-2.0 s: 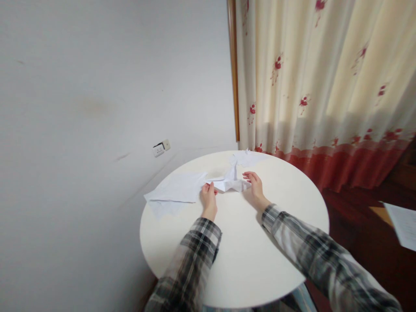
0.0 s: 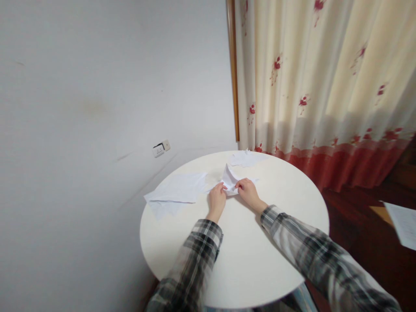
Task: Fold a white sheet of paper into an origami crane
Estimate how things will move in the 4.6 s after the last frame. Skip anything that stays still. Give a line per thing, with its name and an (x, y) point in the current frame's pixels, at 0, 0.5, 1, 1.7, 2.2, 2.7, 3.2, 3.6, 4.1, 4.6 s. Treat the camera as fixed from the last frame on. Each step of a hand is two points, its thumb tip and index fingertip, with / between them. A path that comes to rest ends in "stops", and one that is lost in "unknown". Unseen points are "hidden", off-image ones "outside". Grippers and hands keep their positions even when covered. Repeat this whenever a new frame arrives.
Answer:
creased white paper sheet: (230, 183) (231, 185) (232, 187) (232, 190) (231, 191) (233, 196) (235, 195) (234, 195) (233, 201) (234, 201)
left hand: (221, 192)/(228, 190) (221, 186)/(222, 181) (221, 189)/(221, 179) (223, 190)/(215, 182) (227, 193)/(229, 189) (228, 194)/(221, 187) (232, 194)/(225, 192) (232, 195)/(235, 188) (228, 196)/(227, 189) (234, 197)/(237, 189)
right hand: (241, 188)/(235, 189) (242, 184)/(239, 189) (242, 186)/(239, 187) (240, 189)/(243, 185) (236, 190)/(236, 190) (236, 193)/(239, 184) (243, 190)/(242, 178) (234, 196)/(230, 191) (237, 201)/(237, 191) (237, 195)/(233, 191)

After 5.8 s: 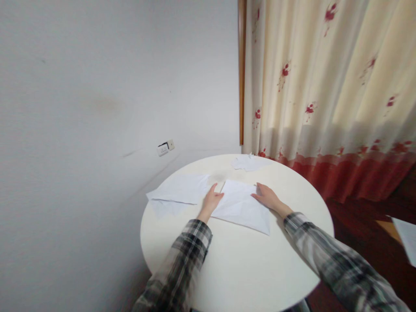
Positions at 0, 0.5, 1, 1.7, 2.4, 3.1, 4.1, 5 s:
creased white paper sheet: (239, 204) (205, 172) (187, 190) (183, 192) (175, 187) stops
left hand: (223, 194)/(216, 185) (191, 179)/(191, 173) (193, 194)/(197, 192) (211, 197)/(205, 191) (229, 198)/(226, 186) (234, 200)/(230, 190) unknown
right hand: (253, 194)/(256, 184) (262, 184)/(263, 183) (263, 187)/(260, 189) (261, 187)/(260, 190) (249, 192)/(250, 180) unknown

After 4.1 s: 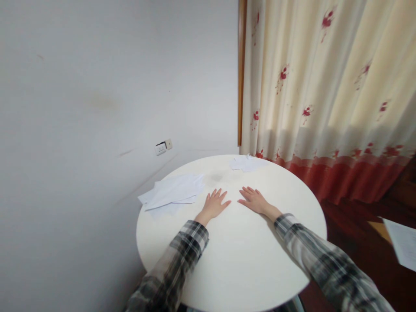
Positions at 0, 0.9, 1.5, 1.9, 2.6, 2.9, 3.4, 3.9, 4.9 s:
creased white paper sheet: (173, 189) (173, 189) (173, 189) (173, 189) (173, 189) (173, 189) (177, 192) (178, 192) (195, 190)

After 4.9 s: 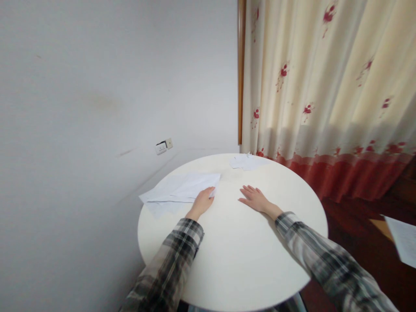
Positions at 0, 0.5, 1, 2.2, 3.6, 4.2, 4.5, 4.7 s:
creased white paper sheet: (193, 187) (194, 186) (213, 182) (226, 188) (228, 187) (232, 186) (232, 189) (234, 189)
left hand: (213, 196)/(215, 188) (207, 195)/(206, 189) (213, 192)/(218, 187) (218, 203)/(228, 193) (225, 202)/(228, 195) (225, 198)/(227, 194) (222, 195)/(226, 195) (222, 195)/(226, 195)

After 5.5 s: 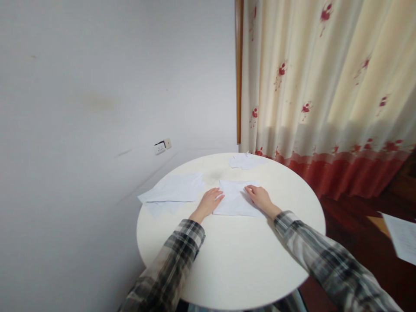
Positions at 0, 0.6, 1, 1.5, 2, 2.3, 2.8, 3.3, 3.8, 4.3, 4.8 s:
creased white paper sheet: (235, 198) (235, 199) (235, 207) (234, 206) (238, 205) (234, 201) stops
left hand: (223, 196)/(223, 194) (221, 199)/(229, 197) (232, 200)/(234, 195) (229, 197)/(221, 189) (225, 193)/(217, 185) (237, 203)/(234, 192) (227, 197)/(222, 189) (222, 195)/(215, 186) (223, 196)/(215, 184) (223, 196)/(215, 183) (224, 198)/(219, 186)
right hand: (246, 188)/(246, 190) (245, 194)/(243, 193) (238, 197)/(238, 197) (235, 200)/(237, 189) (246, 192)/(251, 184) (244, 189)/(249, 179) (236, 201)/(239, 190) (248, 191)/(257, 183) stops

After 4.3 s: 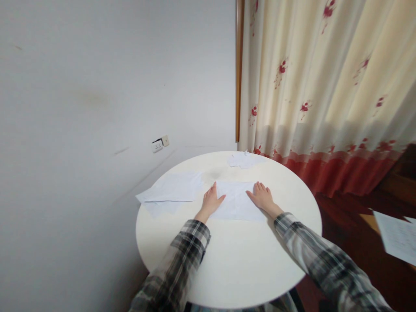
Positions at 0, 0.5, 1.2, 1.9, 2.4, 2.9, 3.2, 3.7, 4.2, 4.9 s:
left hand: (223, 195)/(215, 183) (225, 198)/(219, 185) (224, 196)/(214, 186) (221, 196)/(214, 182) (221, 196)/(213, 183) (221, 196)/(213, 182) (220, 196)/(208, 179) (219, 196)/(219, 191) stops
right hand: (248, 192)/(256, 184) (247, 193)/(255, 185) (246, 195)/(254, 182) (246, 196)/(253, 182) (245, 196)/(251, 183) (246, 196)/(247, 179) (246, 196)/(249, 176) (249, 195)/(248, 183) (250, 195)/(249, 188) (251, 189)/(249, 188)

